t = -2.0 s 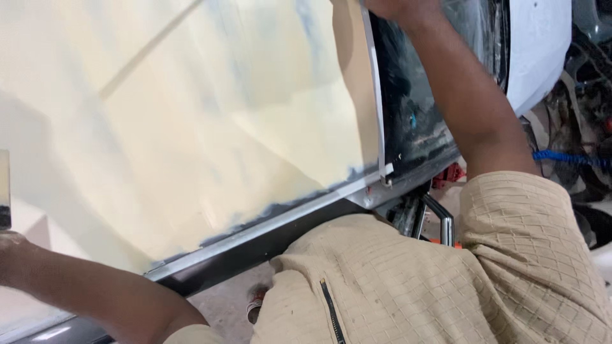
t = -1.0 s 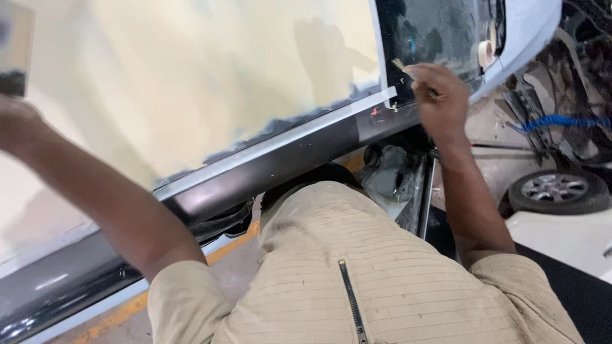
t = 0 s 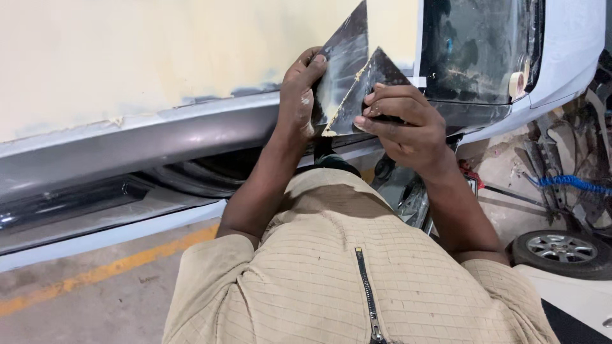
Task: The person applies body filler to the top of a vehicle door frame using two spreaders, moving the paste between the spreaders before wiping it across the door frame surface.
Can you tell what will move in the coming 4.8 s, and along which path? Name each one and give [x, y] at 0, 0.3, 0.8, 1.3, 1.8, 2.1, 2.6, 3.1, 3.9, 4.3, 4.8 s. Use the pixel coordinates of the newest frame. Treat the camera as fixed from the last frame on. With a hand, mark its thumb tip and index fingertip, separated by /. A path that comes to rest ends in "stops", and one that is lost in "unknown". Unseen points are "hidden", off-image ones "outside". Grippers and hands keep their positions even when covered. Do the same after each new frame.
metal filler spreader: [341, 72] [343, 83] [351, 129] [317, 139] [338, 125] [304, 149] [301, 195] [218, 251] [295, 290] [303, 306] outside
metal filler spreader: [368, 96] [370, 101] [396, 112] [390, 104] [366, 99] [376, 98] [316, 161] [281, 118] [237, 133] [223, 180] [226, 180]
left hand: [322, 58]/[332, 52] [323, 76]/[333, 70] [334, 112]/[346, 104] [297, 123]/[308, 114] [320, 113]/[320, 101] [282, 159]/[273, 150] [280, 188]/[282, 182] [215, 275]/[212, 273] [289, 313]/[274, 307] [303, 325]/[290, 321] [325, 331]/[339, 324]
right hand: [360, 123]/[353, 124] [359, 126]/[353, 130] [384, 128]/[379, 131] [403, 110]/[422, 84] [376, 94]/[387, 64] [382, 96]/[366, 80] [316, 147]/[301, 153] [279, 108]/[255, 105] [262, 147]/[243, 153] [229, 182]/[214, 190] [227, 187]/[211, 194]

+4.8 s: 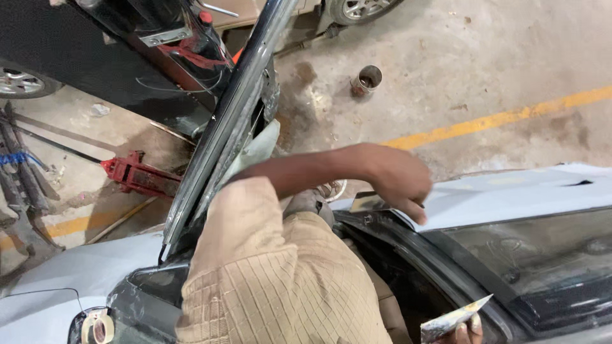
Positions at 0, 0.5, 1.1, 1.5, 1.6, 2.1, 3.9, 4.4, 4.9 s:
metal filler spreader: [420, 209] [464, 251] [429, 247] [423, 222] [409, 203] [403, 201] [379, 192] [344, 178] [336, 175]
metal filler spreader: [455, 319] [437, 339] outside outside outside outside hidden outside outside
left hand: [422, 226]/[390, 203] [341, 241]/[356, 248] [404, 271]/[426, 254] [424, 210]/[430, 211] [407, 191]/[421, 190] [405, 187]/[420, 188] [383, 178]/[395, 179] [343, 166]/[354, 165] [340, 163]/[344, 163]
right hand: [456, 316]/[467, 305] outside/[463, 343] outside outside outside outside unknown

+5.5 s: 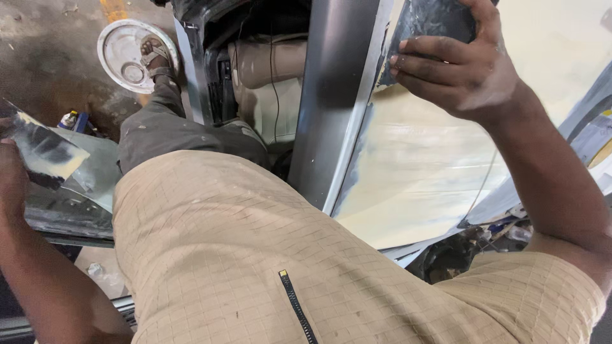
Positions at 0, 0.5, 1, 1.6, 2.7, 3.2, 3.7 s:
metal filler spreader: [44, 148] [44, 151] [57, 144] [46, 114] [181, 112] [262, 177] [224, 156]
metal filler spreader: [430, 29] [442, 30] [476, 35] [446, 28] [402, 295] [366, 308] [334, 292]
left hand: [9, 144]/[29, 142] [10, 137]/[30, 143] [17, 134]/[31, 132] [11, 103]/[8, 84] [156, 101]/[171, 83] [259, 169]/[273, 159] [208, 161]/[217, 148]
right hand: [402, 75]/[400, 72] [411, 69]/[411, 74] [440, 83]/[436, 90] [475, 41]/[452, 46] [409, 301]/[420, 291] [374, 316]/[380, 307] [336, 298]/[342, 291]

